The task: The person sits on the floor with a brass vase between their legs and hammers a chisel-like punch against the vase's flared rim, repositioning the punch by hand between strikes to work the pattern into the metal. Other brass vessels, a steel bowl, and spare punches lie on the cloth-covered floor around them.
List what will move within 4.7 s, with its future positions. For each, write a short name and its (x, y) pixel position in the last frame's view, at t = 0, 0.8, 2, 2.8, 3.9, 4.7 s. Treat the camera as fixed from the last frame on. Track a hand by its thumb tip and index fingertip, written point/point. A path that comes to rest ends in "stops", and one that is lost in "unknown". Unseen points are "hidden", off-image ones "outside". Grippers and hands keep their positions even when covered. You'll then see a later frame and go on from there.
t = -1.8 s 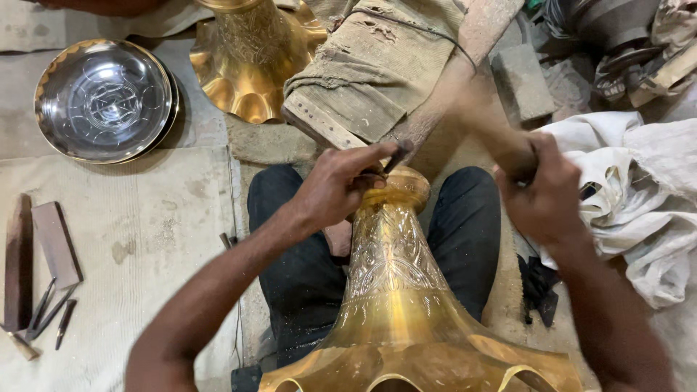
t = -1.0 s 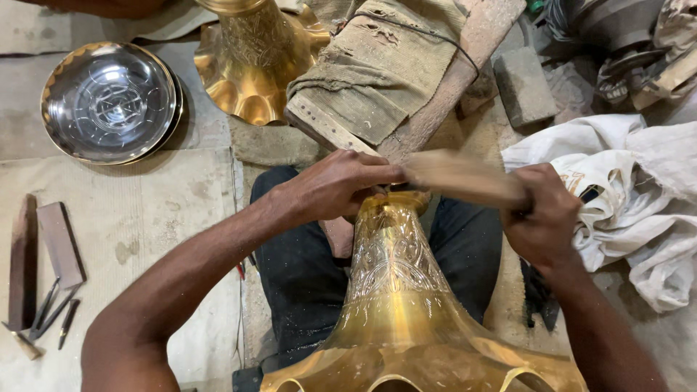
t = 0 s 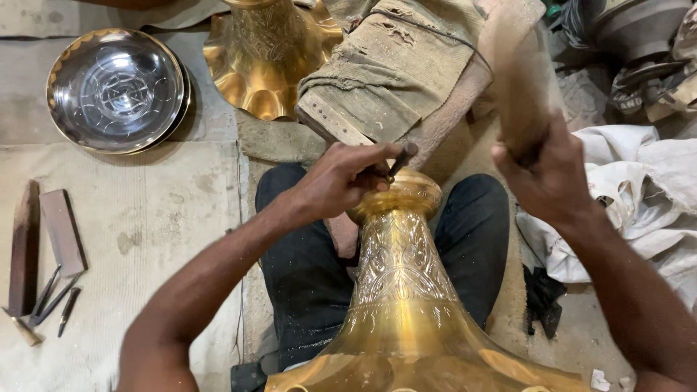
metal engraving punch: (401, 161) (345, 165) (394, 169) (390, 165) (334, 178) (367, 169)
wooden mallet stick: (521, 93) (369, 120) (454, 140) (505, 116) (351, 126) (402, 134)
left hand: (383, 180)/(406, 150) (369, 179)/(355, 166) (382, 185)/(407, 150) (373, 182)/(396, 148) (359, 185)/(337, 172) (372, 183)/(372, 173)
right hand: (498, 145)/(517, 126) (444, 106)/(432, 80) (494, 148)/(500, 125) (504, 138)/(513, 119) (403, 117)/(391, 81) (481, 143)/(473, 117)

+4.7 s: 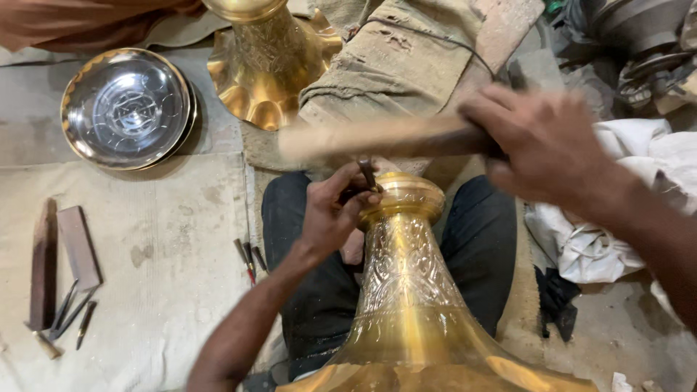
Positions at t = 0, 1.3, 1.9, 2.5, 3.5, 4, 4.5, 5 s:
metal engraving punch: (369, 175) (259, 271) (235, 302) (277, 244) (432, 168) (451, 186) (456, 198) (440, 197)
wooden mallet stick: (403, 139) (625, 278) (595, 258) (513, 239) (511, 160) (515, 187) (528, 239) (498, 216)
left hand: (375, 189)/(374, 179) (281, 282)/(265, 265) (256, 326)/(241, 284) (301, 264)/(287, 229) (401, 185)/(445, 151) (428, 186)/(455, 177) (430, 197)/(460, 194) (430, 198)/(450, 196)
right hand: (484, 145)/(474, 120) (581, 341)/(559, 307) (516, 335)/(504, 319) (490, 281)/(489, 272) (521, 204)/(547, 183) (509, 222)/(528, 211) (500, 240)/(513, 238) (503, 234)/(521, 234)

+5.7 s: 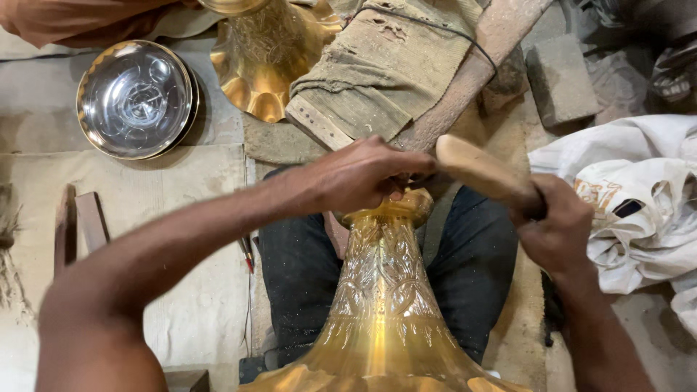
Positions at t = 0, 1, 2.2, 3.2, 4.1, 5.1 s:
metal engraving punch: (414, 180) (360, 187) (426, 180) (355, 182) (361, 179) (385, 157)
wooden mallet stick: (490, 176) (398, 155) (548, 159) (383, 145) (387, 138) (515, 154)
left hand: (403, 176)/(440, 174) (375, 192)/(363, 171) (396, 185)/(433, 167) (369, 193)/(354, 172) (369, 190)/(357, 158) (375, 175)/(388, 140)
right hand: (506, 202)/(526, 183) (489, 152)/(490, 124) (503, 199)/(519, 193) (473, 133)/(474, 110) (484, 122)/(490, 98) (516, 193)/(549, 179)

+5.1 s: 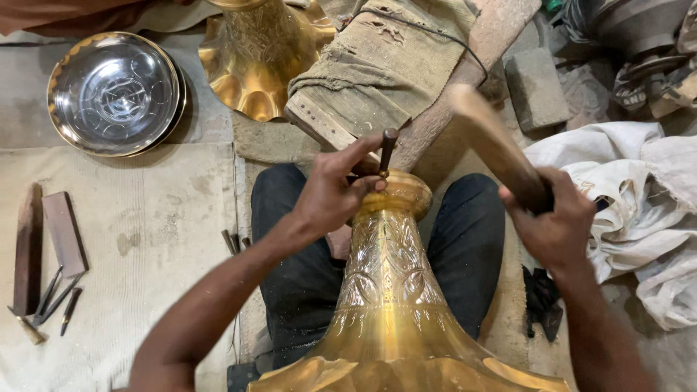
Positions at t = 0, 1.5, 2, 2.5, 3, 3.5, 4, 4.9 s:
metal engraving punch: (387, 154) (403, 194) (410, 167) (370, 156) (344, 174) (356, 147) (396, 169) (379, 169)
wooden mallet stick: (503, 152) (500, 199) (593, 90) (420, 120) (358, 131) (402, 169) (466, 147) (420, 141)
left hand: (376, 171)/(390, 136) (380, 206)/(414, 183) (382, 176)/(419, 152) (367, 172)/(372, 141) (363, 188)/(342, 159) (368, 179)/(357, 136) (374, 181)/(406, 152) (365, 181)/(386, 148)
right hand: (504, 189)/(535, 176) (499, 203)/(520, 192) (507, 166)/(525, 142) (493, 128)/(484, 98) (442, 110)/(428, 79) (479, 150)/(501, 126) (479, 172)/(496, 164) (483, 162)/(480, 141)

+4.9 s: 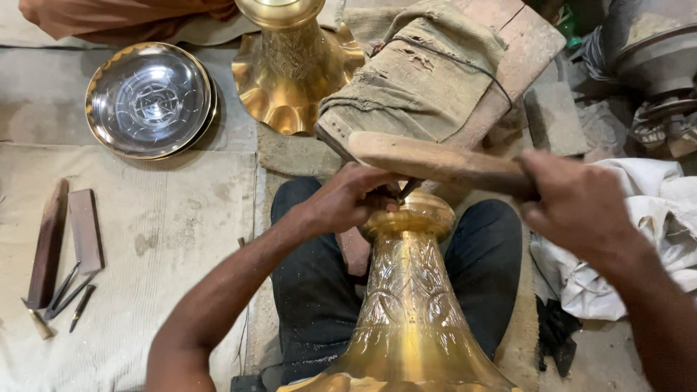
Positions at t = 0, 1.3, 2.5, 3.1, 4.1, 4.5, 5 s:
metal engraving punch: (408, 189) (357, 191) (382, 189) (400, 208) (398, 186) (377, 187) (345, 186)
wooden mallet stick: (449, 166) (342, 131) (421, 156) (456, 195) (525, 120) (426, 150) (339, 133)
left hand: (392, 200)/(418, 170) (383, 204)/(363, 188) (377, 202)/(388, 174) (395, 216)/(417, 193) (388, 205)/(404, 175) (379, 200)/(384, 178) (369, 204)/(351, 181)
right hand: (512, 190)/(509, 170) (439, 145)/(438, 116) (490, 170)/(488, 137) (525, 204)/(533, 192) (519, 175)/(532, 149) (501, 149)/(503, 120) (435, 138)/(420, 117)

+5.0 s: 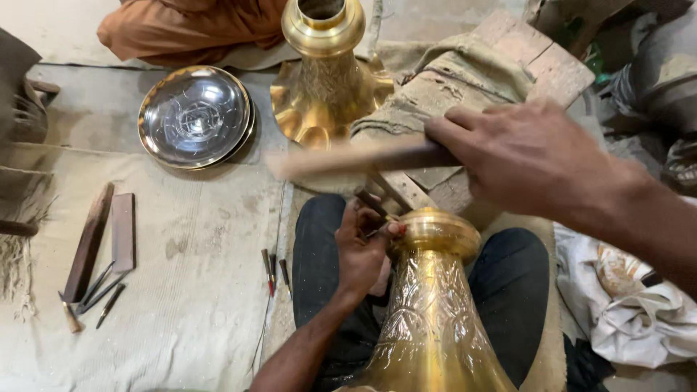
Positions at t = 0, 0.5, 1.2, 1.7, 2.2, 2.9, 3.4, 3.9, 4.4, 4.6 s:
engraved brass vase: (436, 331) (436, 331) (445, 347) (447, 361) (455, 336) stops
metal engraving punch: (375, 206) (341, 209) (294, 306) (238, 297) (388, 216) (493, 227) (482, 232) (485, 227) (444, 208) (431, 212)
wooden mallet stick: (376, 156) (446, 163) (608, 294) (488, 319) (558, 263) (613, 224) (515, 233) (542, 214) (527, 162) (464, 176)
left hand: (397, 225)/(381, 201) (368, 226)/(353, 207) (309, 313)/(298, 287) (252, 313)/(240, 282) (407, 242)/(403, 209) (462, 232)/(503, 217) (459, 234)/(497, 223) (459, 233)/(493, 220) (437, 225)/(449, 196) (437, 232)/(433, 200)
right hand: (469, 165)/(454, 145) (488, 213)/(486, 181) (540, 323)/(511, 317) (502, 355)/(475, 345) (528, 308)/(531, 292) (542, 268)/(564, 249) (538, 264)/(557, 246) (556, 244)/(575, 227) (570, 211)/(567, 184) (557, 194)/(559, 164)

